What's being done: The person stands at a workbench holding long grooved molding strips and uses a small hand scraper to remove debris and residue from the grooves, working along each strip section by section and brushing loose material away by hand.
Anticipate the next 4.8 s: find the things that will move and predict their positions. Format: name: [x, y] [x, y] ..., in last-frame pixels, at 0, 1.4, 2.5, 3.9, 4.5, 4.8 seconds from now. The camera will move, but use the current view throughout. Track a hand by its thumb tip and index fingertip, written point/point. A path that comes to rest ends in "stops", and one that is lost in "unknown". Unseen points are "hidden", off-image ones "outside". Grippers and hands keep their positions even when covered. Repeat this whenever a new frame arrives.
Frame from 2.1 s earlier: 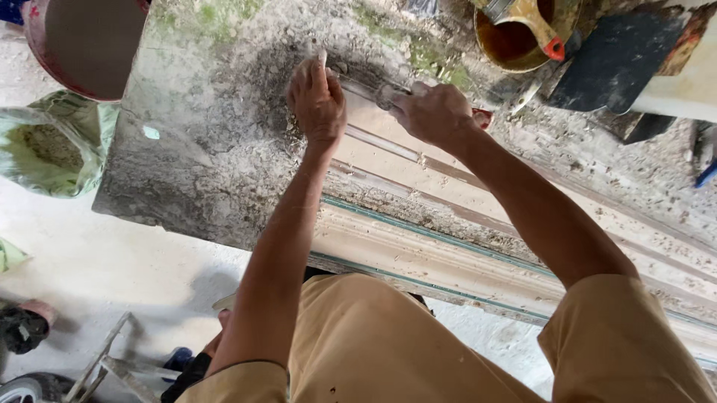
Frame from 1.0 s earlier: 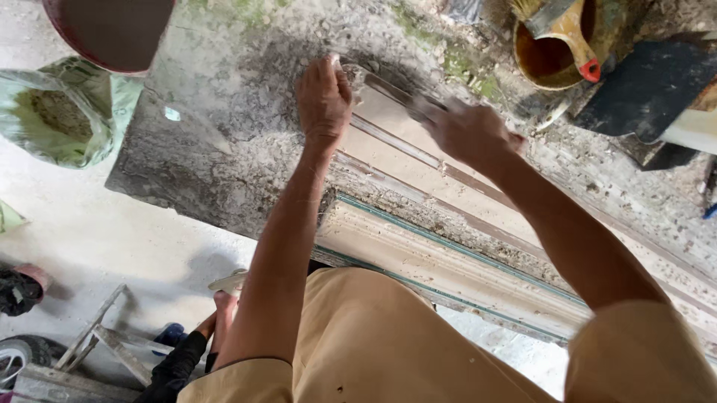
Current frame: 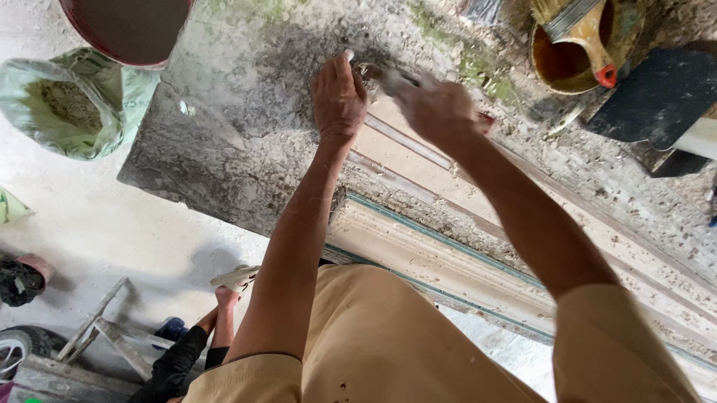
small hand scraper with red-tipped handle: [423, 95] [494, 228] [490, 187] [404, 138] [383, 126] [486, 205]
left hand: [354, 62]/[346, 46] [331, 64]/[323, 46] [373, 87]/[330, 53] [344, 77]/[314, 35] [345, 80]/[318, 36] [351, 82]/[317, 40]
right hand: [400, 99]/[397, 77] [490, 227]/[493, 210] [470, 190]/[462, 168] [373, 130]/[371, 113] [359, 123]/[358, 107] [465, 203]/[463, 191]

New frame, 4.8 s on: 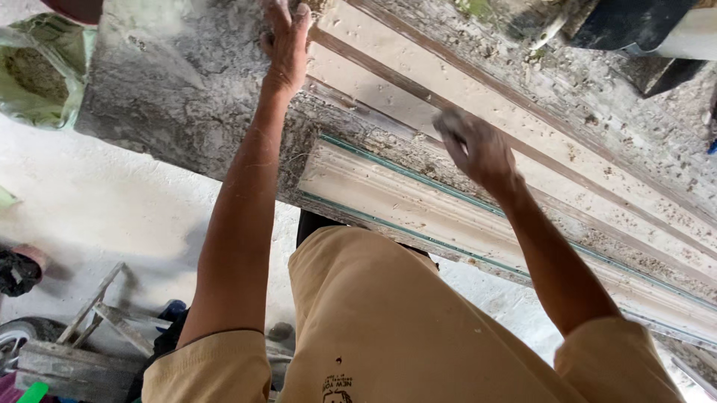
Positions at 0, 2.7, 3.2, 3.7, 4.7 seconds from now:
small hand scraper with red-tipped handle: [468, 139] [362, 96] [343, 95] [360, 101] [329, 113]
right hand: [446, 138]/[444, 126] [353, 109]/[340, 85] [340, 106]/[324, 84] [342, 108]/[338, 87] [316, 112]/[308, 88]

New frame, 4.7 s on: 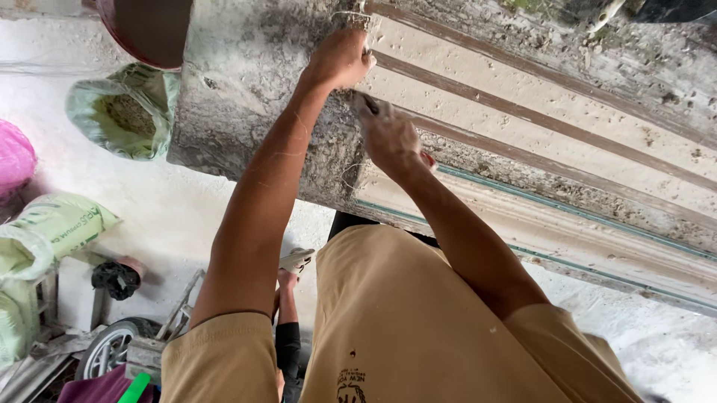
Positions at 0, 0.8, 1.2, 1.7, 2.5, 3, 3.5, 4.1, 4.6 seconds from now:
small hand scraper with red-tipped handle: [381, 119] [367, 115] [503, 192] [514, 163] [396, 125] [600, 284] [518, 277] [535, 248] [654, 182]
left hand: [375, 55]/[363, 51] [360, 63]/[370, 53] [373, 68]/[370, 60] [350, 68]/[348, 63] [331, 91]/[315, 102] [265, 114]/[253, 126] [373, 191]/[366, 185] [411, 197]/[400, 198] [530, 176]/[547, 146]
right hand: [368, 119]/[359, 97] [371, 131]/[351, 101] [475, 175]/[475, 157] [483, 159]/[475, 139] [394, 125]/[385, 110] [586, 270]/[605, 256] [521, 270]/[534, 262] [535, 251]/[536, 239] [640, 188]/[663, 178]

